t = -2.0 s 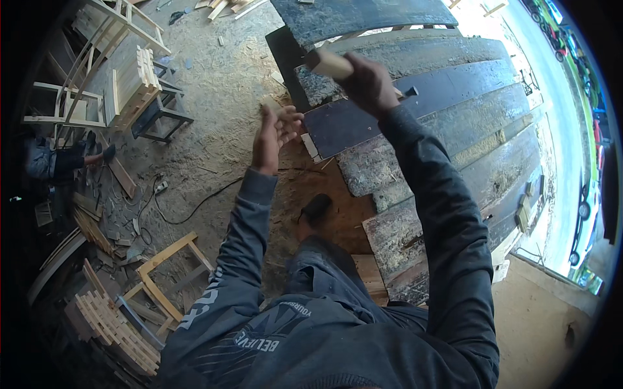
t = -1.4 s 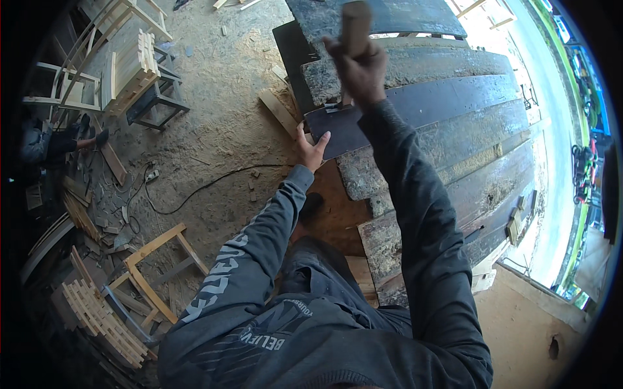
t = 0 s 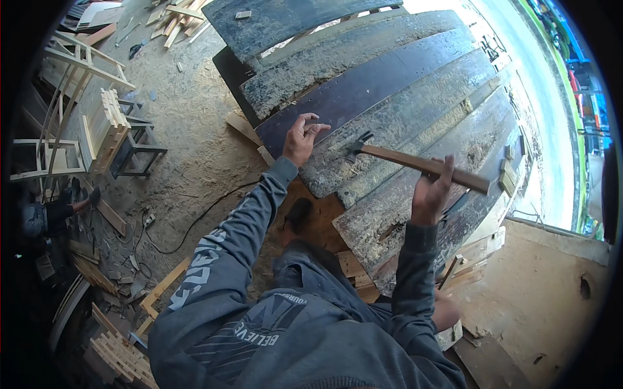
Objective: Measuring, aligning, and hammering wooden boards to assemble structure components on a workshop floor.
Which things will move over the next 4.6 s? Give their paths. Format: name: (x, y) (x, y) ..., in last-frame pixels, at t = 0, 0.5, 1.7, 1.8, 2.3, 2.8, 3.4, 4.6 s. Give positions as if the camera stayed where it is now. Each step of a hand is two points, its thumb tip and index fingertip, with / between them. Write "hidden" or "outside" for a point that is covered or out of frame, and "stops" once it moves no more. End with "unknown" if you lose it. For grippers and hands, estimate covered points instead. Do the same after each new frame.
claw hammer with wooden handle: (414, 162) (355, 211) (360, 175) (370, 188) (361, 213) stops
green tape measure: hidden (421, 227) (421, 227) (421, 227) (416, 224) (422, 251) (483, 245) (479, 218)
long dark purple board: (365, 83) (365, 83) (365, 83) (365, 83) (365, 83) (365, 83) (365, 83) (400, 61)
left hand: (321, 127)/(322, 121) (325, 123)/(322, 119) (330, 131)/(327, 125) (334, 132)/(327, 118) (320, 116)/(315, 102) (392, 234)/(391, 230) (401, 84)/(391, 76) (366, 89)/(359, 57)
right hand: (453, 160)/(446, 156) (366, 228)/(353, 217) (355, 211)/(366, 197) (366, 219)/(381, 204) (403, 225)/(419, 215) (403, 241)/(409, 232) (475, 243)/(477, 236) (470, 217)/(472, 210)

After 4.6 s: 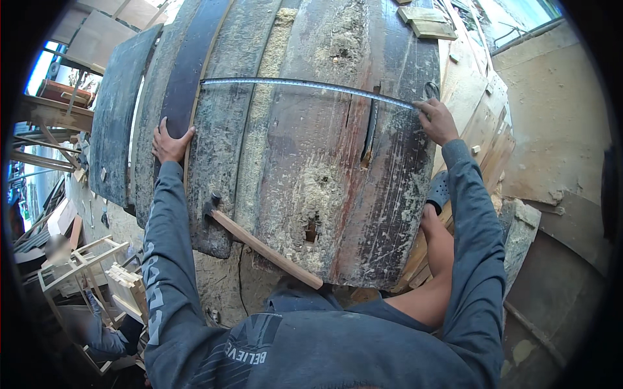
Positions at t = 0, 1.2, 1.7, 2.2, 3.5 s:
green tape measure: (425, 110) (416, 108) (414, 108) (414, 108) (406, 159)
right hand: (421, 113)/(416, 104) (415, 111)/(411, 102) (414, 110)/(410, 102) (412, 110)/(409, 102) (407, 163)/(405, 148)

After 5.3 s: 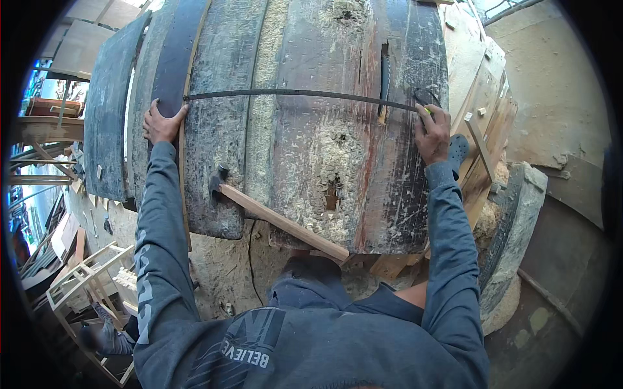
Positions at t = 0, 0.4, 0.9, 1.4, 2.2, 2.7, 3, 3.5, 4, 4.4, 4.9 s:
green tape measure: (425, 112) (426, 111) (425, 110) (425, 110) (424, 64) (423, 65) stops
long dark purple board: (173, 65) hidden hidden hidden (177, 56) stops
right hand: (420, 121)/(418, 105) (420, 120)/(418, 105) (421, 120)/(418, 104) (420, 120)/(418, 104) (423, 70)/(419, 58) (420, 71)/(417, 59) stops

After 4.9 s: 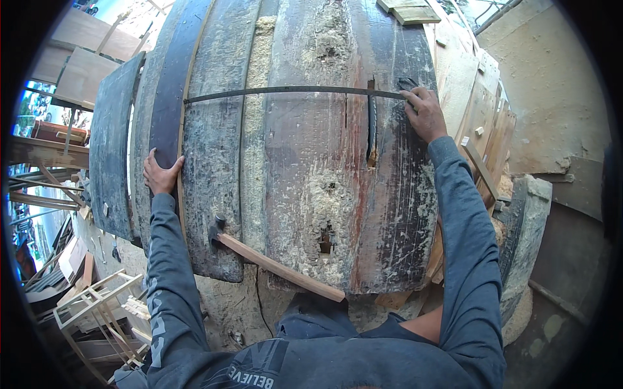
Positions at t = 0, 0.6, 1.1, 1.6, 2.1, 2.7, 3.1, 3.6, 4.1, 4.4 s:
green tape measure: (410, 98) (410, 98) (410, 98) (409, 98) (409, 98) (412, 98) (429, 146) (418, 149) stops
left hand: (182, 159)/(154, 149) (182, 159)/(153, 149) (182, 159)/(153, 148) (182, 159)/(153, 148) (182, 160)/(154, 149) (182, 159)/(153, 149) (171, 153)/(154, 148) (159, 152)/(155, 147) unknown
right hand: (408, 105)/(404, 93) (409, 105)/(404, 93) (408, 104)/(404, 93) (407, 104)/(403, 92) (408, 103)/(404, 92) (409, 103)/(406, 91) (426, 153)/(422, 137) (415, 159)/(411, 143) unknown

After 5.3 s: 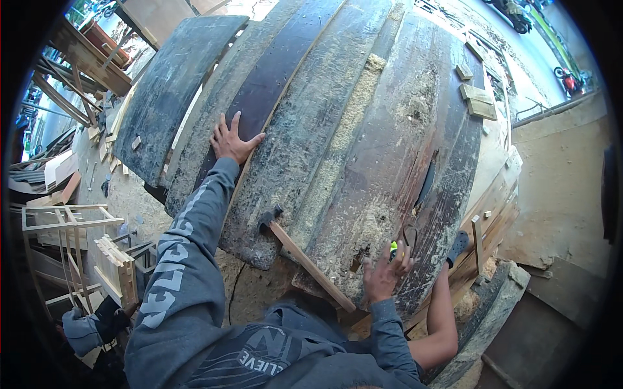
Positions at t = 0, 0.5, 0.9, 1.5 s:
claw hammer with wooden handle: (307, 263) (308, 207) (336, 15) (331, 30)
right hand: (363, 263)/(382, 245) (321, 235)/(327, 218) (336, 42)/(344, 40) (336, 40)/(345, 40)

